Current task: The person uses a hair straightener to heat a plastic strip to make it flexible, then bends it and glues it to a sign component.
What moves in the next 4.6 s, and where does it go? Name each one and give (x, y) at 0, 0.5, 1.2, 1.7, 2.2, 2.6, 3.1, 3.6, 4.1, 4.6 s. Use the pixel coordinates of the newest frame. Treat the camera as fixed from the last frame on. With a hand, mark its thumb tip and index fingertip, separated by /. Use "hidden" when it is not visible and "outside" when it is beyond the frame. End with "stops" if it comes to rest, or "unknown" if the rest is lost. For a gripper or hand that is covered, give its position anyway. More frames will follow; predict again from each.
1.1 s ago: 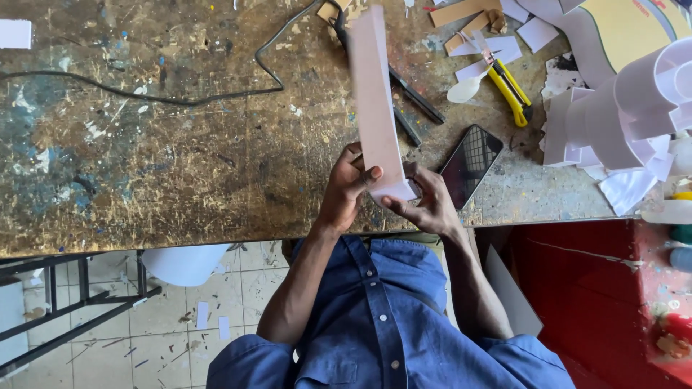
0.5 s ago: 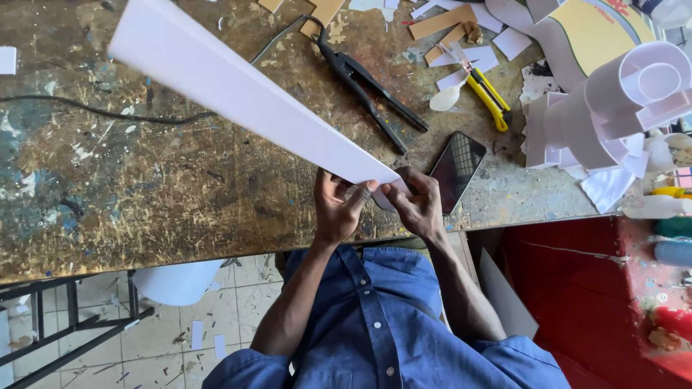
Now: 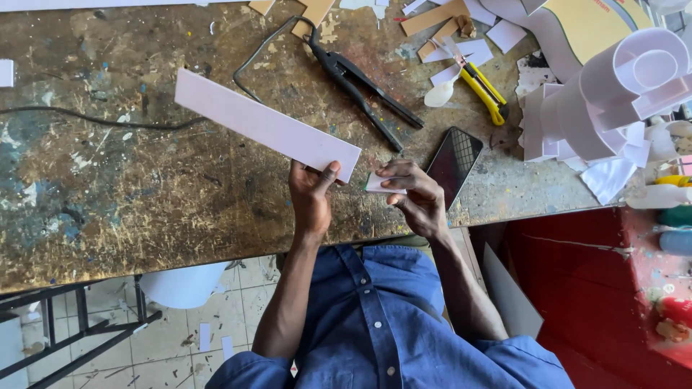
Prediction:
long white plastic strip: (267, 126) (296, 113) (375, 103) (377, 13) stops
small white plastic piece with green edge: (385, 184) (397, 184) (437, 169) (460, 160) (471, 144) (467, 160) (471, 179) (371, 172) (362, 175) (372, 171)
left hand: (338, 162)/(321, 146) (356, 177)/(345, 153) (395, 149)/(394, 146) (408, 87)/(418, 75) (412, 114)/(426, 76) (444, 171)/(447, 144) (453, 186)/(458, 151) (351, 168)/(364, 150) (353, 147)/(362, 147) (364, 154)/(366, 154)
right hand: (387, 199)/(382, 186) (391, 200)/(409, 190) (433, 173)/(442, 166) (459, 165)/(465, 158) (470, 150)/(473, 140) (493, 168)/(494, 154) (485, 196)/(487, 173) (390, 195)/(389, 174) (368, 203)/(365, 165) (369, 208)/(381, 159)

